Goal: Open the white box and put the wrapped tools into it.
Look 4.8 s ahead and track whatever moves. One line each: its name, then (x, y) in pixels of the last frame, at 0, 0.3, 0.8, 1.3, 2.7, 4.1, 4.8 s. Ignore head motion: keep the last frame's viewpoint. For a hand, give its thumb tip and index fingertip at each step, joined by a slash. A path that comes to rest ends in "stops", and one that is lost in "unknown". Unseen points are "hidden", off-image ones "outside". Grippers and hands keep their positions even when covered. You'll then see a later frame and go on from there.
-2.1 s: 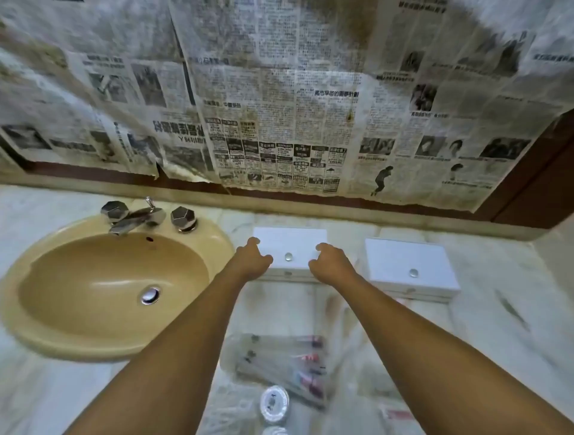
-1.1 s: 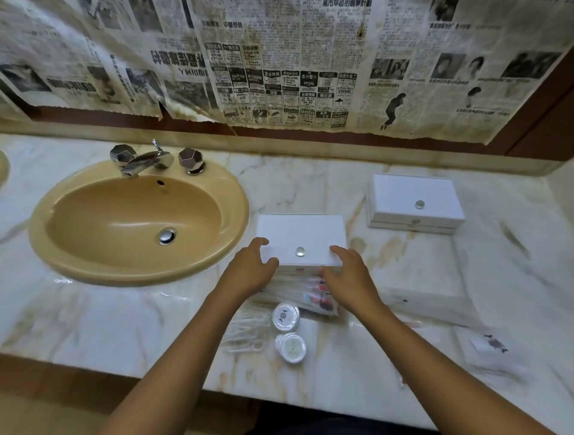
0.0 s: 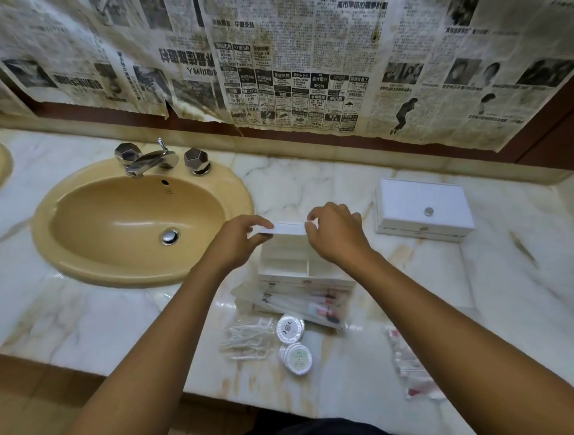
white hinged box: (305, 257) (306, 247) (309, 242) stops
wrapped toothbrush kit: (291, 306) (291, 306) (291, 306) (287, 303) (299, 246) (309, 248) hidden
wrapped toothbrush kit: hidden hidden hidden hidden (298, 302) (285, 283) (301, 236)
left hand: (270, 233)/(273, 229) (275, 201)/(272, 209) (274, 192)/(264, 194) (262, 242)/(273, 236) (259, 244)/(268, 225) stops
right hand: (311, 218)/(310, 215) (294, 230)/(292, 222) (293, 302)/(289, 281) (306, 295)/(299, 300) (316, 243)/(313, 252) (303, 269)/(295, 272) (322, 234)/(316, 241)

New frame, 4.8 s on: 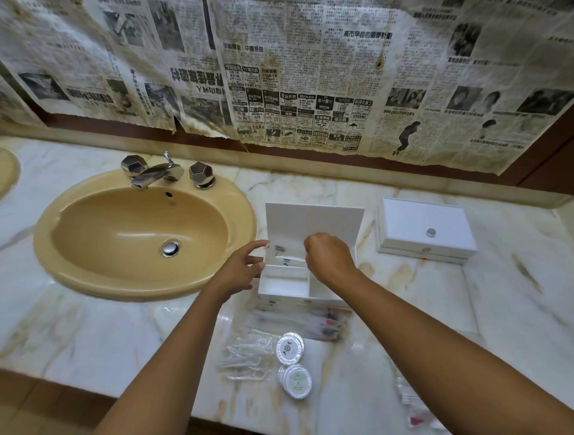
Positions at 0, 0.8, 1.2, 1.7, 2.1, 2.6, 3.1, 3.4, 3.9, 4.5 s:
wrapped toothbrush kit: (296, 322) (296, 322) (296, 322) (289, 323) (288, 321) (294, 270) (302, 256) (302, 259) (307, 261) (310, 262)
left hand: (262, 261)/(269, 243) (263, 260)/(272, 242) (262, 260)/(271, 243) (261, 260)/(270, 242) (261, 260)/(270, 241) (256, 279)/(272, 246) (263, 260)/(270, 243) stops
right hand: (324, 253)/(318, 259) (276, 266)/(286, 261) (283, 272)/(281, 262) (302, 317)/(295, 314) (308, 313)/(299, 318) (319, 253)/(314, 256) (325, 260)/(317, 262) (309, 257)/(318, 267) (264, 265)/(275, 263) (284, 291)/(279, 290)

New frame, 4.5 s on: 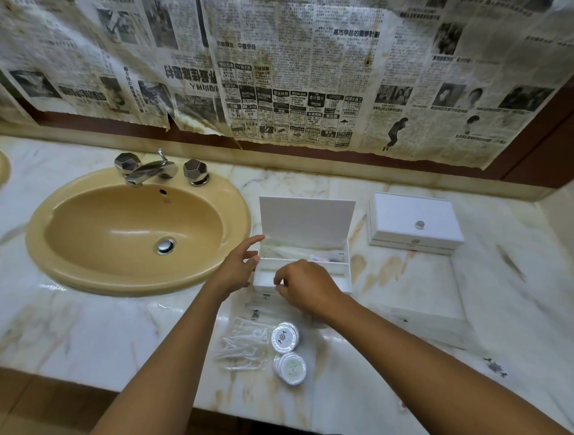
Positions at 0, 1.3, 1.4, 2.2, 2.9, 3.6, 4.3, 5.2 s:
wrapped toothbrush kit: (285, 315) (293, 259) (297, 241) (300, 254) (305, 249) (300, 251) (300, 251) hidden
wrapped toothbrush kit: hidden (294, 304) (294, 304) (294, 304) (294, 304) (287, 304) (286, 272) (299, 251)
right hand: (278, 282)/(274, 281) (322, 237)/(311, 240) (327, 230)/(317, 236) (303, 250)/(317, 258) (258, 263)/(272, 251) (298, 307)/(298, 301) (306, 254)/(300, 256) (317, 252)/(316, 254)

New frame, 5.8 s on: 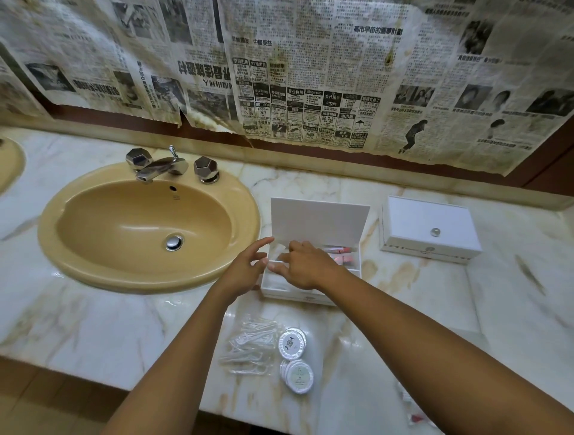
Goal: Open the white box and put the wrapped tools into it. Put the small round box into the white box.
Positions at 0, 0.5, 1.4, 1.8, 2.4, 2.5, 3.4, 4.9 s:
small round white box: (291, 344) (291, 344) (290, 341) (285, 280) (277, 282) (277, 281) (278, 283) hidden
small round white box: hidden hidden hidden (293, 341) (293, 341) (293, 341) (292, 342) (276, 281)
right hand: (268, 260)/(278, 259) (274, 259)/(285, 251) (280, 347)/(281, 321) (274, 287)/(276, 268) (268, 280)/(279, 274) (269, 278)/(281, 282) (286, 333)/(284, 313) (268, 279)/(282, 275)

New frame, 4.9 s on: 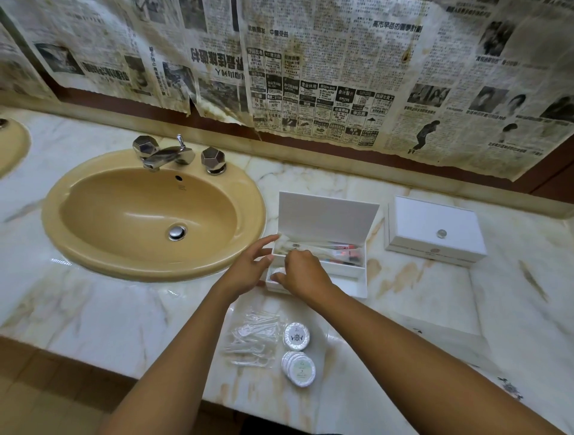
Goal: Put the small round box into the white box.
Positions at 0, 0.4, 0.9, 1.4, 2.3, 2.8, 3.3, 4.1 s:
small round white box: (296, 335) (296, 335) (296, 335) (294, 336) (282, 274) stops
right hand: (273, 272)/(287, 269) (280, 272)/(288, 280) (277, 309)/(279, 298) (286, 340)/(289, 318) (277, 267)/(289, 263) (282, 271)/(287, 274) (283, 303)/(285, 292) (289, 337)/(292, 320)

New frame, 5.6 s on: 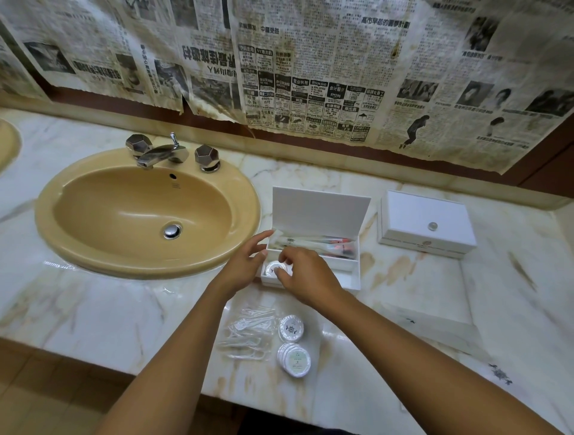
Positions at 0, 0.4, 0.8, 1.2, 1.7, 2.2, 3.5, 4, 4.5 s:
small round white box: (291, 327) (291, 327) (290, 328) (283, 307) (278, 265) (276, 268) (276, 268) hidden hidden
small round white box: hidden hidden hidden (290, 330) (290, 330) (290, 330) (289, 328) (278, 268) (275, 265)
right hand: (276, 266)/(280, 258) (282, 320)/(278, 301) (280, 339)/(284, 311) (273, 310)/(274, 291) (271, 259)/(282, 246) (273, 264)/(282, 262) (281, 331)/(287, 313) (270, 269)/(280, 251) (273, 261)/(283, 248)

